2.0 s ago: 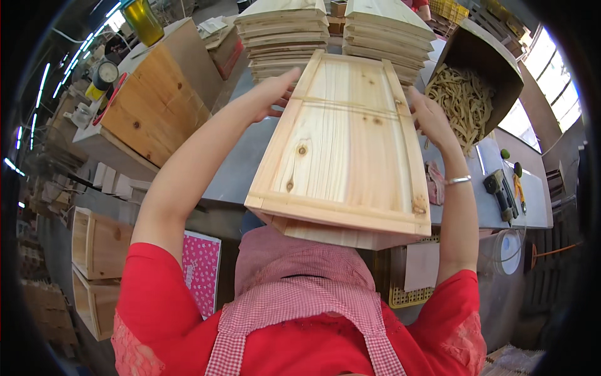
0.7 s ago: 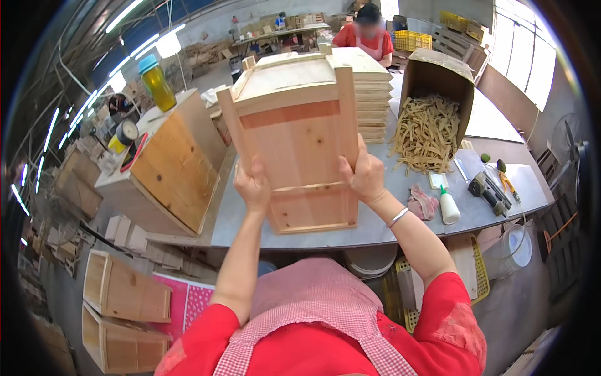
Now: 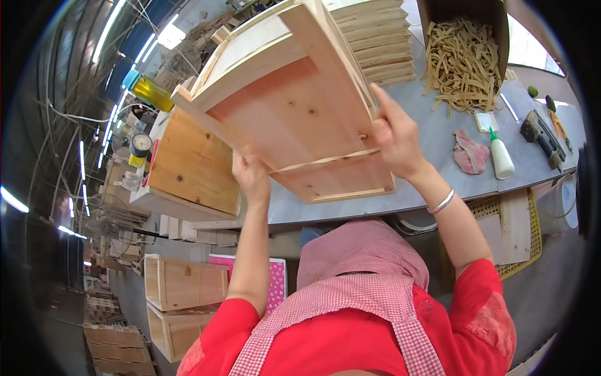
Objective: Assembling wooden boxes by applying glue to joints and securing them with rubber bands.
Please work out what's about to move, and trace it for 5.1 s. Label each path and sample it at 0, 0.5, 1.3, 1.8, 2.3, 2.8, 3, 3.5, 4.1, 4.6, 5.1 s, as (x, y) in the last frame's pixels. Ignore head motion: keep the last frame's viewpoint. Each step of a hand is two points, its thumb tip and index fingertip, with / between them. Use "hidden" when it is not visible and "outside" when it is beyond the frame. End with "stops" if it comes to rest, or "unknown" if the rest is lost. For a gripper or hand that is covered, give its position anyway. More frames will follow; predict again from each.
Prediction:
tapered wooden box: (296, 113) (311, 105) (284, 124) (297, 114) (267, 131) (265, 115) (267, 117) (282, 128) (280, 121) (274, 126) (267, 136)
pink rag: (470, 153) (470, 153) (470, 153) (465, 148) (388, 123) (392, 136) (395, 133) (421, 134) (459, 137) stops
tan rubber band: (321, 160) (317, 168) (304, 168) (322, 160) (320, 143) (274, 172) (269, 174) (347, 144) (342, 151) (351, 153) (361, 156)
left hand: (238, 147)/(246, 141) (318, 1)/(322, 16) (197, 40)/(180, 28) (176, 75)/(172, 68) (150, 111)/(157, 107) (157, 111)/(165, 107) (157, 110)/(166, 108) (151, 114)/(153, 109) (149, 117)/(156, 103) (161, 107)/(165, 108) (151, 121)/(154, 111)
right hand: (370, 118)/(376, 89) (380, 101)/(378, 111) (362, 23)/(355, 0) (466, 146)/(470, 139) (396, 126)/(395, 120) (380, 108)/(379, 113) (384, 115)/(385, 120) (433, 123)/(439, 116) (383, 153)/(387, 157) (388, 147)/(389, 153) (394, 142)/(393, 139)

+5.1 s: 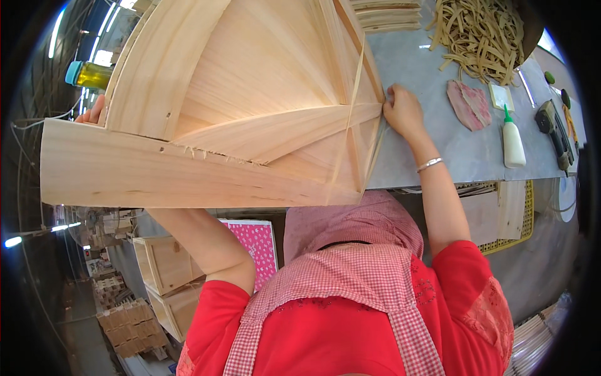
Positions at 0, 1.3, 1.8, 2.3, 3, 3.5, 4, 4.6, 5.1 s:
tapered wooden box: (230, 108) (261, 88) (312, 54) (358, 12) (325, 38) (278, 24) (299, 30) (265, 57) (270, 81)
tan rubber band: (350, 113) (280, 108) (317, 93) hidden hidden hidden hidden hidden hidden
tan rubber band: hidden hidden hidden hidden hidden outside outside outside (223, 2)
left hand: (83, 136)/(87, 118) outside/(104, 18) (258, 70)/(273, 73) (152, 83)/(144, 71) (131, 119)/(114, 108) (161, 7)/(169, 4) outside (153, 3)/(184, 6) (147, 15)/(179, 13)
right hand: (391, 100)/(389, 96) outside outside (470, 3)/outside (480, 65)/(487, 49) outside outside outside (421, 62)/(418, 53)

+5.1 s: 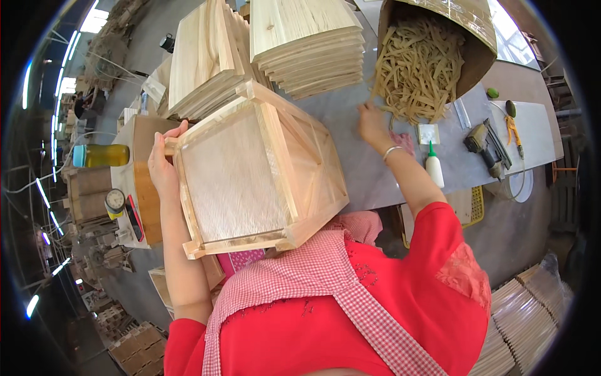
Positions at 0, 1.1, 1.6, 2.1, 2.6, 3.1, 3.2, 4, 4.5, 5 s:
tapered wooden box: (254, 169) (242, 179) (242, 179) (242, 179) (242, 179) (242, 179) (242, 179) (244, 186) (240, 177) (252, 168)
tan rubber band: (371, 97) (208, 140) (197, 133) (232, 202) (253, 240) (275, 230) hidden hidden hidden hidden
left hand: (156, 134)/(180, 127) (193, 125)/(175, 101) (170, 164)/(164, 171) (207, 251)/(192, 227) (212, 243)/(196, 248) (242, 252)/(210, 237) (292, 244)/(262, 225) (182, 175)/(189, 157) (190, 184)/(186, 155) (152, 147)/(178, 127)
right hand: (360, 116)/(358, 107) (215, 104)/(210, 91) (279, 108)/(296, 93) (327, 233)/(322, 170) (329, 230)/(347, 221) (319, 224)/(301, 174) (318, 217)/(290, 159) (283, 137)/(284, 104) (292, 134)/(291, 98) (339, 202)/(333, 196)

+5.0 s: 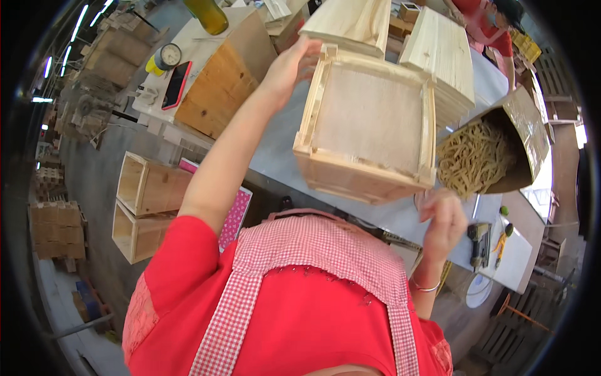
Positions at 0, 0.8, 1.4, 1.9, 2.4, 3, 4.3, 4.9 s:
tapered wooden box: (368, 127) (356, 138) (359, 126) (370, 134) (399, 194) (396, 134) (298, 137) (349, 125)
tan rubber band: hidden hidden hidden hidden hidden hidden (292, 142) (336, 95)
left hand: (305, 38)/(324, 47) (323, 81)/(335, 75) (313, 89)/(326, 81) (326, 122)/(337, 134) (353, 69)/(393, 101) (294, 97)/(334, 104) (282, 105)/(292, 107) (376, 41)/(375, 44)
right hand: (436, 192)/(426, 187) (431, 143)/(437, 123) (419, 142)/(432, 120) (402, 161)/(396, 156) (441, 257)/(438, 225) (431, 238)/(439, 209) (303, 156)/(288, 132) (303, 161)/(288, 137)

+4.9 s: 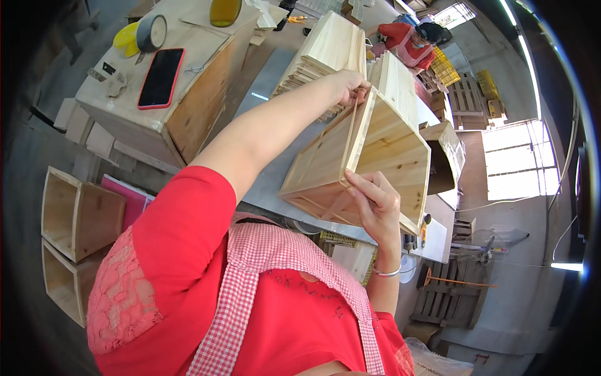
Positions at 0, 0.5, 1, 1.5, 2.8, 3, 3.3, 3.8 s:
tapered wooden box: (366, 160) (366, 168) (372, 152) (373, 144) (340, 135) stops
left hand: (370, 86)/(368, 88) (377, 85)/(365, 90) (368, 81)/(365, 81) (367, 81)/(361, 80) (353, 77)/(347, 74) (353, 78)/(347, 75) (354, 80)/(350, 79) (357, 85)/(355, 85)
right hand: (353, 192)/(349, 172) (353, 192)/(348, 171) (348, 197)/(345, 167) (372, 160)/(365, 138) (219, 107)/(211, 96) (222, 107)/(215, 97) (224, 104)/(216, 92) (227, 96)/(221, 86)

